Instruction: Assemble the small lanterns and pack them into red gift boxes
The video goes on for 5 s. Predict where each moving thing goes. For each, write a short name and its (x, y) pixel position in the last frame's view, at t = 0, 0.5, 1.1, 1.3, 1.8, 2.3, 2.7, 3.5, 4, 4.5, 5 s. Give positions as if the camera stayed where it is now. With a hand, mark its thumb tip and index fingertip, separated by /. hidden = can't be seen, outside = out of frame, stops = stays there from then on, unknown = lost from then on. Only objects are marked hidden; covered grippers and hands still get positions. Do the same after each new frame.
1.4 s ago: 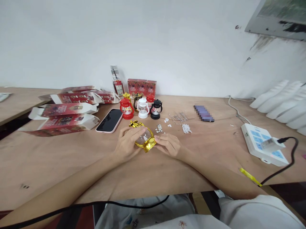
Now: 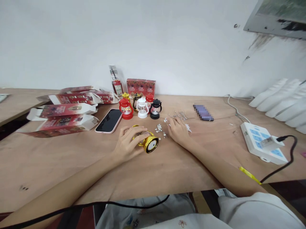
gold mini lantern: (145, 139) (147, 140) (147, 141) (147, 141) (148, 142) (146, 139) (145, 139) (145, 138) (137, 132) (136, 126) (139, 127)
left hand: (147, 142)/(149, 136) (148, 142)/(148, 133) (149, 144)/(148, 134) (150, 145)/(149, 134) (151, 146)/(149, 135) (150, 143)/(149, 135) (148, 142)/(147, 134) (145, 141)/(148, 135) (141, 137)/(138, 122) (132, 121)/(128, 121) (137, 124)/(133, 122)
right hand: (168, 125)/(167, 121) (170, 125)/(167, 123) (154, 154)/(155, 156) (155, 154)/(155, 156) (155, 152)/(158, 159) (156, 148)/(157, 154) (154, 147)/(155, 144) (155, 144)/(154, 134) (179, 122)/(176, 117) (184, 116)/(181, 110) (165, 125)/(164, 120)

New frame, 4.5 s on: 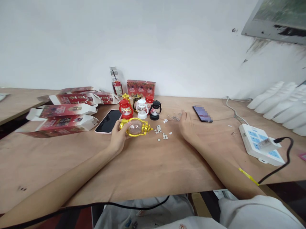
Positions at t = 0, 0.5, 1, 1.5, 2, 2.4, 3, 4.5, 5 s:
gold mini lantern: (136, 127) (139, 128) (140, 127) (141, 128) (140, 128) (142, 128) (146, 132) stops
thin wire handle: hidden (162, 123) (163, 123) (163, 123) (163, 123) (162, 125) (160, 130) (159, 132) (160, 129)
left hand: (132, 122)/(128, 122) (137, 125)/(132, 123) (136, 125)/(133, 123) (138, 126)/(135, 123) (137, 125)/(134, 124) (137, 126)/(137, 125) (140, 129)/(139, 127) (140, 129)/(138, 127) (142, 130)/(137, 127)
right hand: (183, 118)/(180, 111) (164, 126)/(164, 121) (164, 126)/(164, 122) (164, 126)/(164, 122) (165, 126)/(165, 122) (163, 127)/(162, 124) (162, 128)/(160, 131) (160, 130)/(159, 133) (166, 126)/(163, 125)

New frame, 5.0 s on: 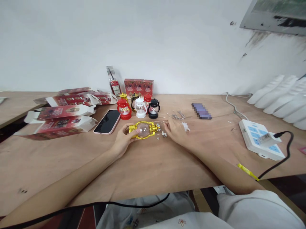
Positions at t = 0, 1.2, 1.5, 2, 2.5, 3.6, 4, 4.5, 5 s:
gold mini lantern: (143, 130) (140, 130) (146, 123) stops
red gift box: (60, 113) (60, 113) (60, 113) (59, 114) (119, 135) (127, 141) stops
left hand: (141, 129)/(136, 126) (142, 139)/(139, 133) (135, 138)/(131, 125) (86, 116)/(85, 118) (136, 147)/(137, 149) unknown
right hand: (165, 124)/(162, 124) (146, 155)/(139, 142) (149, 150)/(143, 139) (151, 147)/(145, 136) (151, 148)/(143, 140) (152, 152)/(146, 143) (151, 152)/(145, 144) (154, 147)/(148, 146) (154, 147)/(145, 144)

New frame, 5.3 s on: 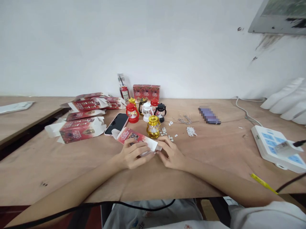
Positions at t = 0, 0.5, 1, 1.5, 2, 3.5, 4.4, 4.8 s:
red gift box: (136, 140) (137, 138) (139, 138) (139, 137) (138, 137) (141, 136) (149, 129) (140, 131)
left hand: (150, 152)/(151, 155) (150, 145)/(152, 145) (154, 151)/(155, 136) (152, 150)/(153, 141) (151, 150)/(152, 145) (150, 147)/(155, 140) (151, 158)/(133, 127) (145, 140)/(132, 121)
right hand: (159, 151)/(151, 143) (155, 153)/(154, 141) (157, 146)/(158, 140) (162, 148)/(156, 143) (156, 152)/(156, 148) (153, 149)/(159, 143) (156, 152)/(150, 152) (160, 129)/(154, 118)

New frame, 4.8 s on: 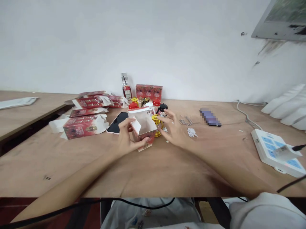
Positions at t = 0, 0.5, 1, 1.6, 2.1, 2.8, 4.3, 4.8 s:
gold mini lantern: (156, 126) (171, 110) (147, 116) (152, 122) (154, 129) (157, 133) hidden hidden
red gift box: (143, 129) (141, 132) (147, 139) (150, 138) (150, 137) (152, 136) (150, 139) (155, 126)
left hand: (147, 138)/(135, 120) (145, 137)/(131, 120) (153, 145)/(141, 126) (153, 144)/(140, 127) (154, 147)/(142, 123) (153, 148)/(153, 130) (152, 144)/(146, 123) (154, 146)/(143, 119)
right hand: (161, 128)/(157, 118) (167, 115)/(170, 96) (146, 104)/(145, 91) (147, 127)/(145, 113) (151, 132)/(153, 131) (165, 119)/(156, 113) (148, 130)/(137, 124) (159, 131)/(149, 109)

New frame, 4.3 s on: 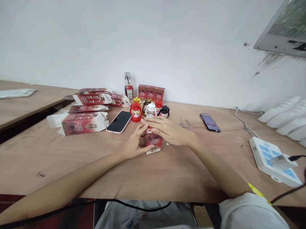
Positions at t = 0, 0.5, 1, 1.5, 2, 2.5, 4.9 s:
red gift box: (153, 140) (159, 128) (177, 94) (167, 96) stops
black mini lantern: (164, 113) (164, 113) (164, 113) (164, 113) (165, 117) (145, 130) (140, 127)
right hand: (151, 131)/(140, 124) (161, 133)/(153, 110) (177, 96)/(180, 85) (168, 96)/(169, 87) (168, 117)/(164, 111) (150, 144)/(149, 146) (156, 135)/(154, 136)

